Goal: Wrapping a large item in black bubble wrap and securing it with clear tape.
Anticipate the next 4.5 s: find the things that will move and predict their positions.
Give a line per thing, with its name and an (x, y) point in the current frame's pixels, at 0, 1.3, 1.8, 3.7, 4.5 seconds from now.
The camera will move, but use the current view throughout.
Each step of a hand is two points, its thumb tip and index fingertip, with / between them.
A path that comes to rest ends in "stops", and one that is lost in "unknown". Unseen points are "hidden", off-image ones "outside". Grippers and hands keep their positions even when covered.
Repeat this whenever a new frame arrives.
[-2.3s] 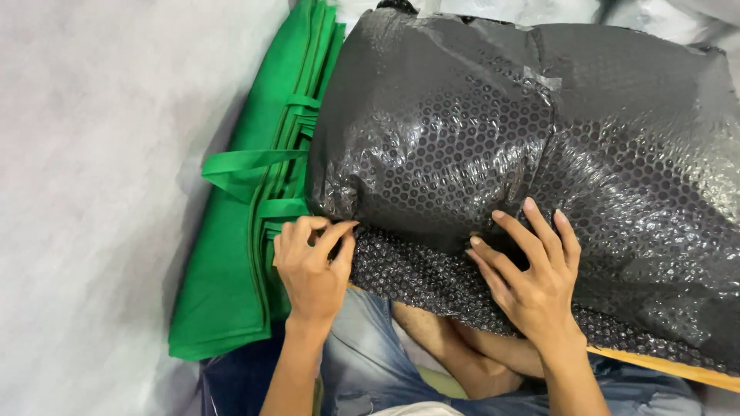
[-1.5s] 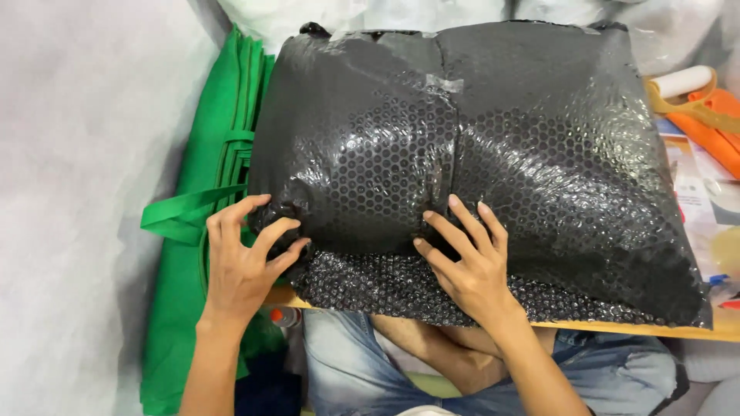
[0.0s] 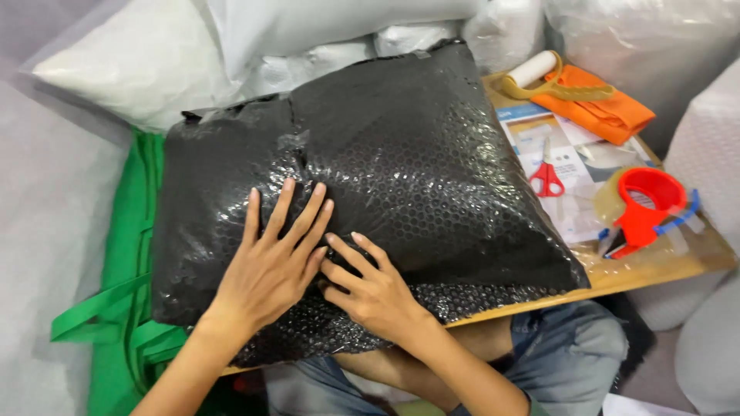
large package in black bubble wrap: (341, 196) (330, 201) (328, 193) (381, 173) (323, 199)
left hand: (323, 252)/(323, 199) (340, 288)/(369, 242) (339, 287)/(366, 240) (315, 236)/(346, 214) (322, 278)/(375, 234)
right hand: (330, 289)/(330, 288) (583, 295)/(590, 269) (531, 275)/(542, 259) (560, 232)/(560, 228) (508, 279)/(519, 279)

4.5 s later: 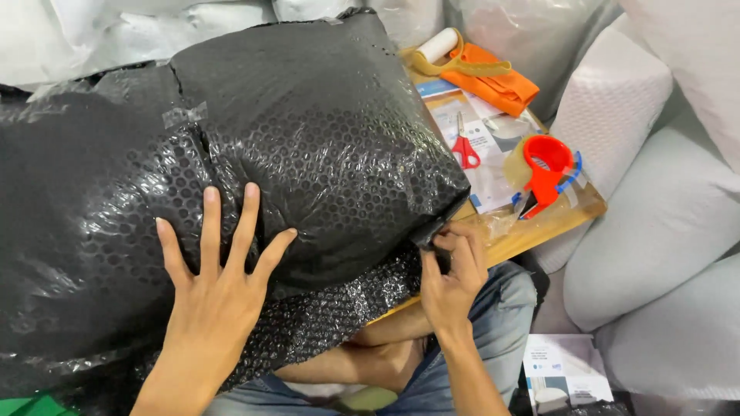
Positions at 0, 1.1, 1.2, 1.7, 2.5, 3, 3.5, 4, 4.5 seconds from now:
large package in black bubble wrap: (214, 191) (214, 196) (215, 204) (216, 199) (214, 198) (212, 203) (208, 201) (209, 206) (215, 197)
left hand: (227, 284)/(284, 224) (235, 278)/(285, 222) (234, 283)/(285, 224) (233, 282)/(284, 224) (226, 286)/(283, 226) (230, 285)/(283, 225) (235, 280)/(282, 223) (220, 276)/(242, 258) (237, 284)/(243, 278)
right hand: (425, 250)/(436, 248) (439, 257)/(425, 245) (439, 254)/(425, 243) (472, 232)/(462, 240) (436, 246)/(426, 241) (422, 242)/(431, 235) (418, 238)/(414, 222) (408, 223)/(412, 221) (413, 219)/(403, 217)

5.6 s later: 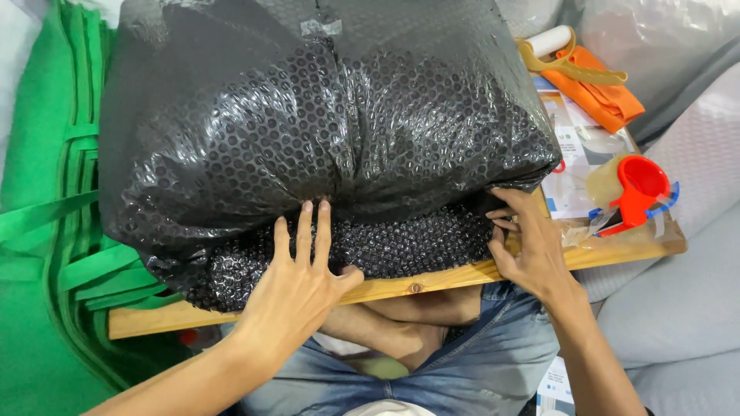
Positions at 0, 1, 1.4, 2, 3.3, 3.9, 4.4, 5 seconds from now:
large package in black bubble wrap: (330, 127) (329, 117) (326, 115) (328, 107) (321, 111) (329, 106) (342, 102) (329, 112)
left hand: (331, 278)/(329, 266) (331, 239)/(319, 234) (333, 244)/(320, 233) (295, 240)/(313, 211) (279, 226)/(300, 201) (290, 225)/(302, 207) (151, 287)/(123, 261) (120, 247)/(133, 240)
right hand: (500, 234)/(496, 191) (513, 215)/(497, 210) (506, 211)/(493, 202) (520, 199)/(505, 185) (516, 203)/(515, 198) (516, 174)/(526, 173) (518, 160)/(526, 156) (525, 181)/(530, 172)

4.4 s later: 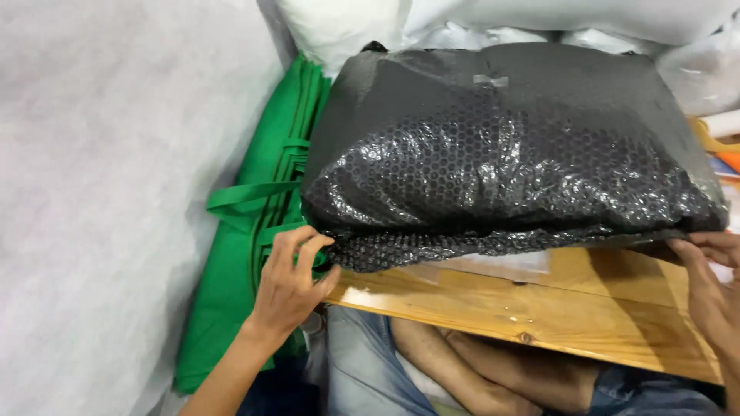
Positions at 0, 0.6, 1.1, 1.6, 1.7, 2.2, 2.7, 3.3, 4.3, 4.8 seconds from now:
large package in black bubble wrap: (503, 153) (494, 158) (504, 166) (508, 154) (510, 153) (509, 159) (504, 159) (508, 164) (521, 157) (508, 158)
left hand: (332, 258)/(330, 233) (326, 224)/(338, 221) (328, 232)/(348, 219) (349, 208)/(340, 192) (352, 209)/(342, 191) (458, 258)/(455, 226) (487, 242)/(499, 234) (492, 233)/(503, 227) (493, 233)/(498, 219) (337, 233)/(336, 228)
right hand: (681, 240)/(693, 237) (690, 260)/(698, 252) (695, 282)/(702, 267) (688, 259)/(700, 263) (686, 259)/(697, 265) (690, 261)/(705, 265) (687, 264)/(702, 264) (686, 256)/(697, 257) (532, 217)/(525, 214) (526, 209)/(523, 208)

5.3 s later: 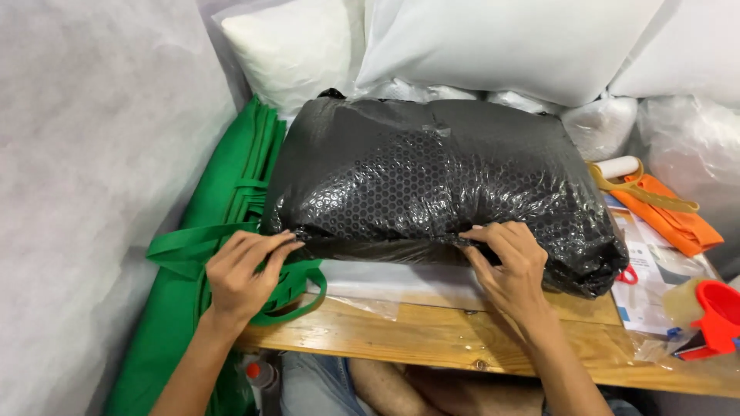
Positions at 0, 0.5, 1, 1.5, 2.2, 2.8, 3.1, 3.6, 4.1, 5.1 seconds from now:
large package in black bubble wrap: (445, 187) (449, 189) (458, 192) (450, 191) (436, 194) (444, 183) (449, 185) (453, 187) (436, 188) (413, 187)
short strip of clear tape: outside outside outside outside outside outside outside outside (577, 286) (448, 247)
left hand: (295, 238)/(291, 235) (290, 239)/(283, 224) (317, 241)/(318, 239) (451, 241)/(444, 218) (437, 231)/(434, 228) (398, 236)/(432, 228) (397, 236)/(433, 230) (407, 238)/(438, 235) (410, 230)/(435, 226) (417, 240)/(416, 234)
right hand: (464, 236)/(461, 237) (459, 238)/(465, 233) (452, 239)/(457, 233) (457, 243)/(459, 234) (455, 238)/(458, 232) outside outside outside (600, 317)/(602, 297) (461, 243)/(432, 226)

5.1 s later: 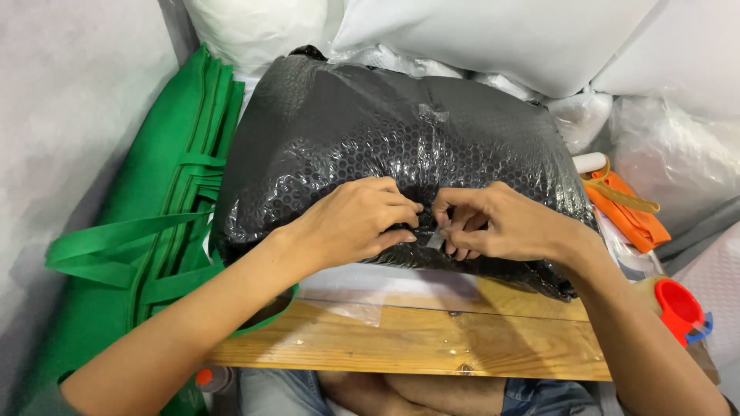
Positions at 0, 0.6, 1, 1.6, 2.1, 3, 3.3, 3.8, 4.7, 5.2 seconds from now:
large package in black bubble wrap: (410, 171) (409, 170) (413, 169) (418, 170) (431, 174) (428, 175) (427, 175) (429, 176) (430, 189) (447, 197)
short strip of clear tape: (438, 237) (432, 230) (432, 227) (429, 225) (428, 228) (422, 227) (420, 227) (417, 223) (394, 224) (394, 224)
left hand: (413, 233)/(412, 225) (417, 237)/(415, 227) (419, 236)/(419, 227) (420, 233)/(416, 222) (413, 237)/(412, 216) (409, 238)/(428, 199) (411, 240)/(426, 202) (408, 239)/(422, 198) (400, 247)/(434, 207) (427, 256)/(454, 223)
right hand: (459, 237)/(425, 215) (453, 236)/(418, 197) (446, 236)/(417, 194) (434, 234)/(429, 196) (444, 223)/(452, 223) (439, 220)/(442, 214) (436, 220)/(439, 213) (428, 212)/(447, 201) (510, 296)/(529, 297) (555, 311)/(581, 298)

